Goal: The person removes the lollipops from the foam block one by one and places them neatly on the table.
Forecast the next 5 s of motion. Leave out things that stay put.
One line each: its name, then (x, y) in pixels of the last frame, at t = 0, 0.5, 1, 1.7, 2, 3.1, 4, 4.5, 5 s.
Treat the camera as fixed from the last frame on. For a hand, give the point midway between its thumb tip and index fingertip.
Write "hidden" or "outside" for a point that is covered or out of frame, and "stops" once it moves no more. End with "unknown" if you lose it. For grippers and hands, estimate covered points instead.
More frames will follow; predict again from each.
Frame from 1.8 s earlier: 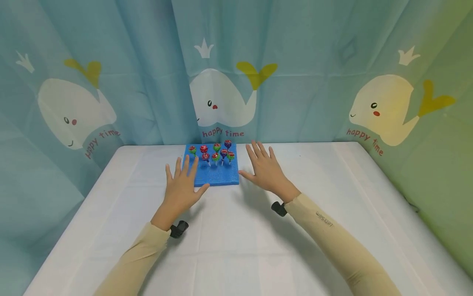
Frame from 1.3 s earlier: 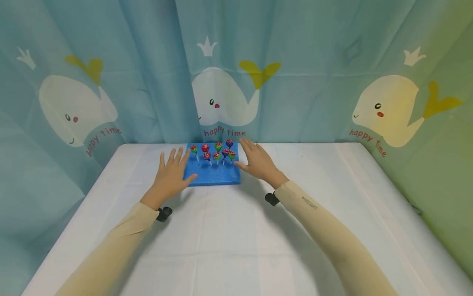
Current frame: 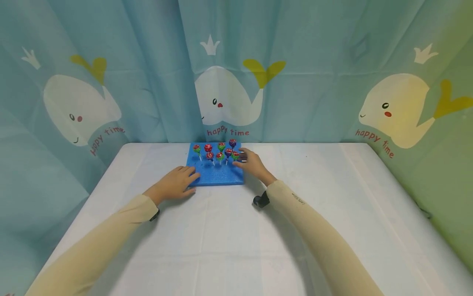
green lollipop: (236, 156) (236, 156) (236, 156) (238, 153) (245, 151) (275, 149) (272, 153) (267, 156) (268, 156)
right hand: (235, 156) (233, 160) (233, 161) (235, 158) (243, 157) (278, 155) (278, 155) (274, 157) (275, 157)

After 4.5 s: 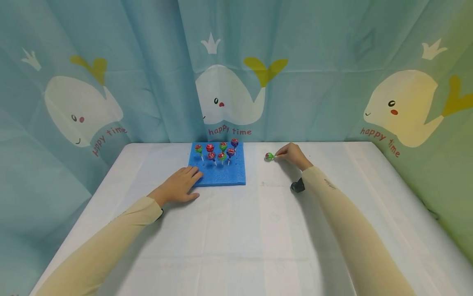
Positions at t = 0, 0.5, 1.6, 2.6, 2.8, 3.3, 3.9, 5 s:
right hand: (277, 157) (278, 157) (285, 157) (276, 143) (266, 143) (242, 152) (234, 157) (229, 162)

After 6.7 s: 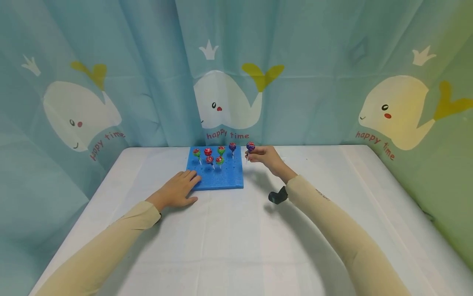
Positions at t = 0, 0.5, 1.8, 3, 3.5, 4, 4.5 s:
purple lollipop: (251, 148) (261, 151) (269, 164) stops
right hand: (248, 155) (263, 158) (276, 162) (281, 164) (284, 166) stops

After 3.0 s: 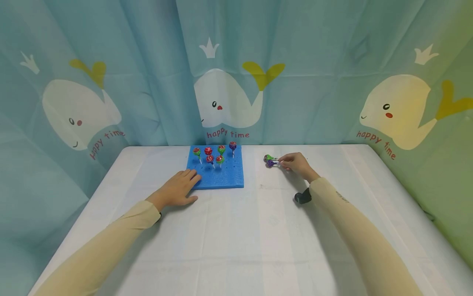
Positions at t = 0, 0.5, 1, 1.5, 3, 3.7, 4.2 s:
right hand: (281, 163) (285, 166) (284, 166) (286, 166) (235, 157) (221, 163) (220, 165)

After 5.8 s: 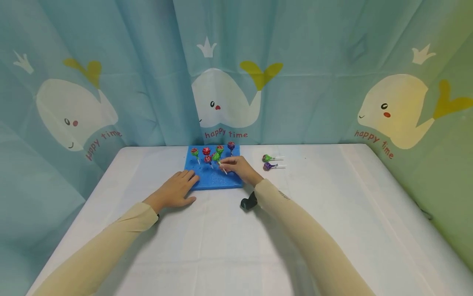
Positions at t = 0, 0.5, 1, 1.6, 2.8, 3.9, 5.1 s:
green lollipop: (217, 157) (226, 165) (249, 167) (266, 176) stops
right hand: (220, 165) (233, 171) (256, 172) (274, 171) (284, 175) (284, 174) (282, 170)

